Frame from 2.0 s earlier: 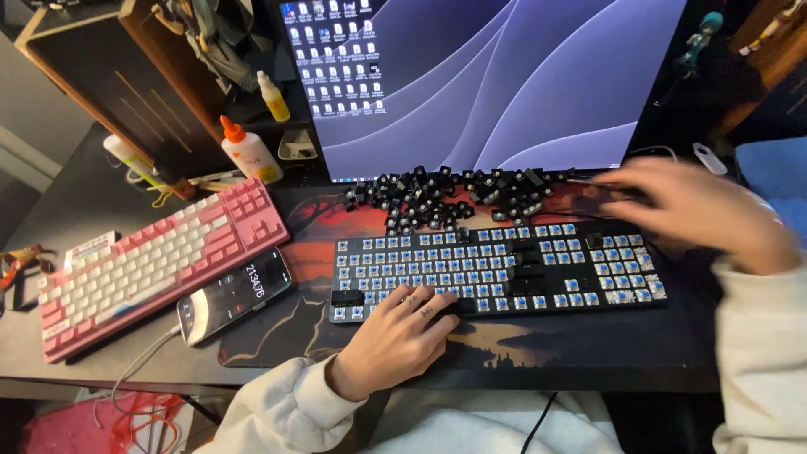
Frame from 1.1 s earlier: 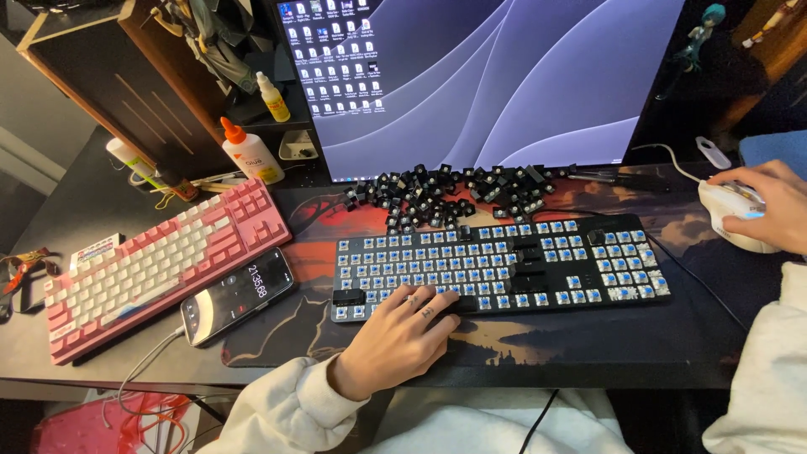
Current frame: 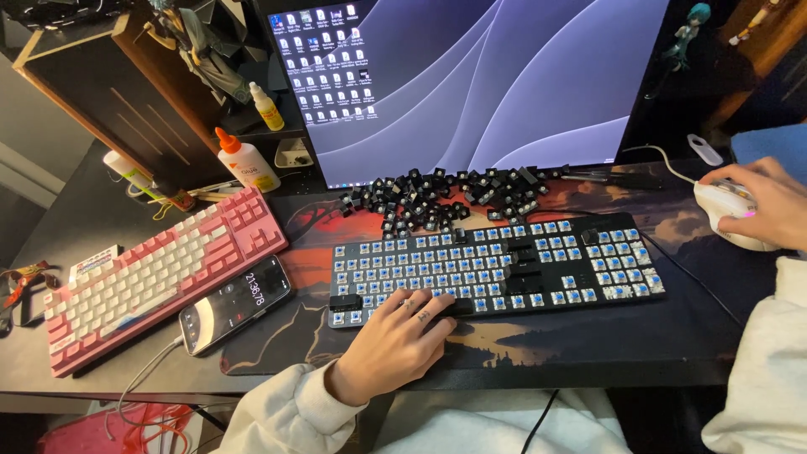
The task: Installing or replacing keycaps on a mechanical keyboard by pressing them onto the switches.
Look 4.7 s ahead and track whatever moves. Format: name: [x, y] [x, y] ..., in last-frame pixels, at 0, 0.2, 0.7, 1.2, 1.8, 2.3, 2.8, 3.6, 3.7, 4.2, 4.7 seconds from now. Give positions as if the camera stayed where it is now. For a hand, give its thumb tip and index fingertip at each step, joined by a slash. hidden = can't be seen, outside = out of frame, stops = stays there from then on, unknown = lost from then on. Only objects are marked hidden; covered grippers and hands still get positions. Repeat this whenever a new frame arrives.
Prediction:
black modifier keycap: hidden hidden hidden [479, 199] [505, 236] [543, 295] [539, 300] stops
wide black numpad zero keycap: hidden hidden hidden hidden hidden hidden hidden [493, 197] [488, 195] [488, 200] [510, 220]
right hand: [721, 226]/[703, 179] [709, 215]/[714, 157] [536, 208]/[509, 176] [477, 206]/[469, 192] [503, 241]/[490, 239] [554, 308]/[535, 293] [542, 311]/[539, 297] [490, 203]/[487, 197] [486, 203]/[502, 199] [490, 214]/[492, 200] [526, 229]/[506, 212]

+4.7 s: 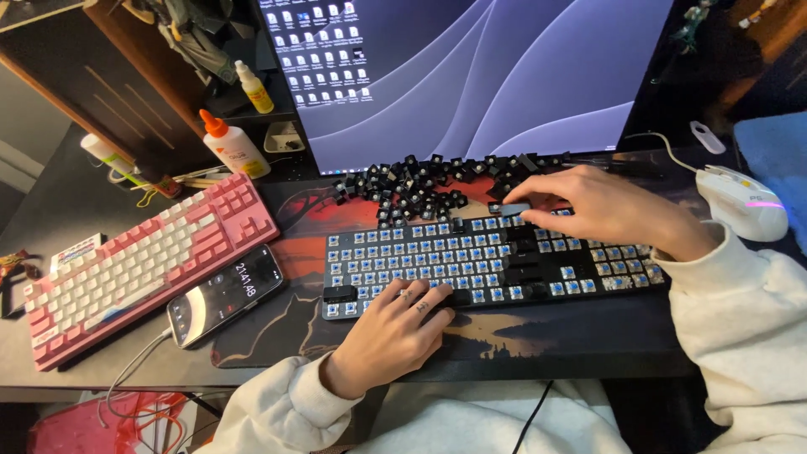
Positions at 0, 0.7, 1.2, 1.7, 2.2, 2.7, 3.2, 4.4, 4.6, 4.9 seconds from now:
wide black numpad zero keycap: [509, 209] [615, 242] [623, 273] [624, 282] [618, 279] stops
right hand: [526, 219]/[505, 201] [622, 248]/[595, 232] [612, 288]/[629, 279] [618, 292]/[627, 287] [626, 291]/[606, 282] [610, 297]/[604, 284] [611, 294]/[614, 292] [618, 289]/[631, 279] [565, 251]/[574, 244] [502, 177]/[498, 165]

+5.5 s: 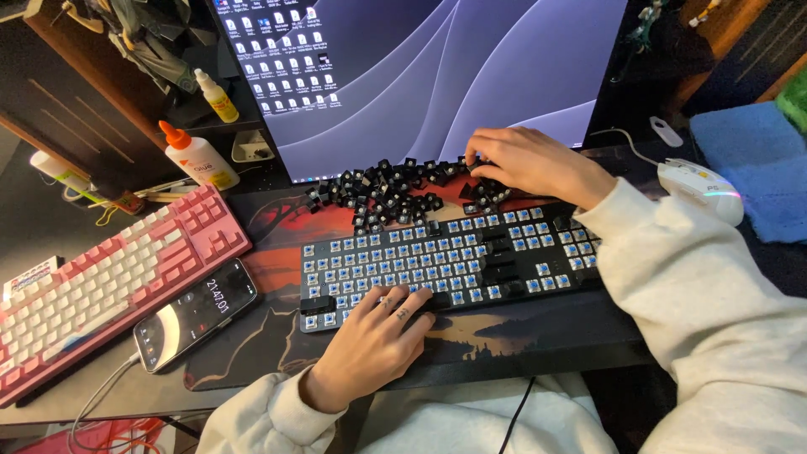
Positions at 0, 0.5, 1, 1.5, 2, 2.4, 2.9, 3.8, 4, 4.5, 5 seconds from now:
small black keycap: [477, 164] [531, 213] [530, 224] [533, 229] stops
long black numpad plus keycap: hidden hidden hidden hidden hidden hidden hidden [508, 188] [504, 191] [508, 192] [591, 216]
right hand: [477, 178]/[472, 164] [530, 223]/[520, 215] [544, 234]/[515, 219] [536, 238]/[533, 228] [537, 235]/[528, 225] [535, 233]/[530, 224] [532, 237]/[534, 229] [513, 198]/[501, 191] [509, 199]/[495, 188] [518, 188]/[499, 191] [599, 217]/[576, 217]

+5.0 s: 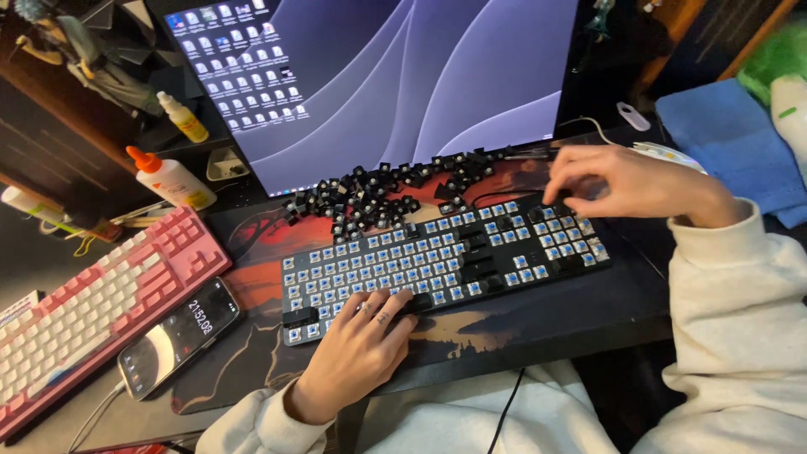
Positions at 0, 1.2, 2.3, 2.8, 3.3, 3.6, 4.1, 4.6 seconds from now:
long black numpad plus keycap: [560, 206] [584, 224] stops
long black numpad enter keycap: hidden hidden hidden hidden hidden [470, 157] [520, 184] [608, 245]
right hand: [568, 205]/[546, 208] [590, 241]/[570, 214] [590, 234]/[593, 222] [589, 234]/[591, 221] [520, 185]/[516, 169] [478, 163]/[459, 143] [530, 204]/[502, 181] [615, 263]/[598, 234]

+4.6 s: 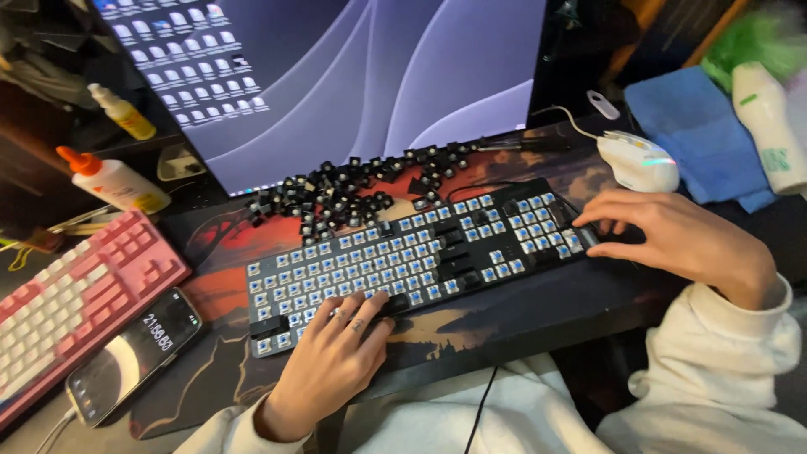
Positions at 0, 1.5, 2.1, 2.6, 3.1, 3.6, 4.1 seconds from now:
long black numpad enter keycap: [586, 237] [574, 239] stops
small black keycap: hidden hidden hidden hidden hidden [427, 167] [411, 214]
right hand: [593, 255]/[576, 225] [572, 257]/[594, 254] [570, 257]/[595, 256] [569, 258]/[596, 253] [474, 186]/[451, 176] [440, 173]/[425, 159] [411, 224]/[408, 214]

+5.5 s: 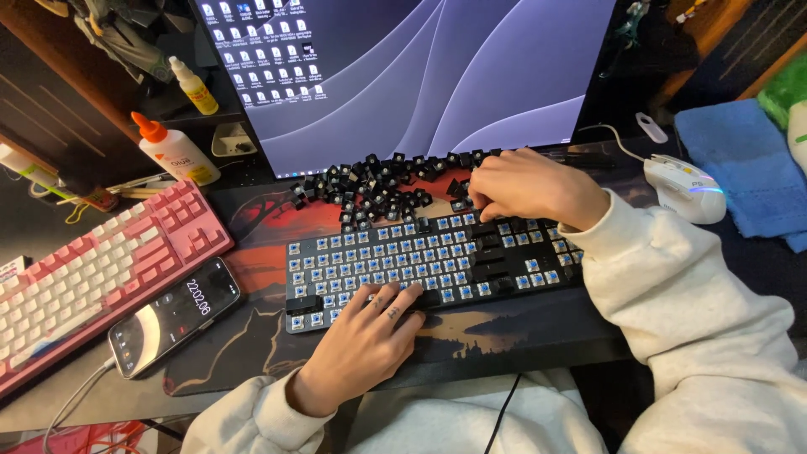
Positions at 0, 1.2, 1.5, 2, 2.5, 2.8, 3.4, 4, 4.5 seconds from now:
white wired mouse: [686, 189] [686, 189] [686, 189] [686, 189] [686, 189] [686, 189] [686, 189] [674, 190] [670, 186]
small black keycap: hidden [455, 195] [447, 191] [435, 230] [448, 292] [443, 296] [447, 295] hidden hidden
left hand: [415, 332]/[413, 319] [413, 332]/[415, 319] [414, 334]/[415, 319] [417, 331]/[414, 321] [419, 329]/[416, 319] [416, 330]/[424, 312] [413, 329]/[435, 301] [426, 326]/[449, 299] [445, 305]/[444, 293]
right hand: [483, 222]/[493, 213] [458, 212]/[452, 197] [452, 195]/[447, 192] [442, 235]/[419, 226] [446, 309]/[445, 289] [447, 311]/[449, 293] [451, 307]/[443, 287] [636, 176]/[643, 144] [656, 191]/[645, 146]

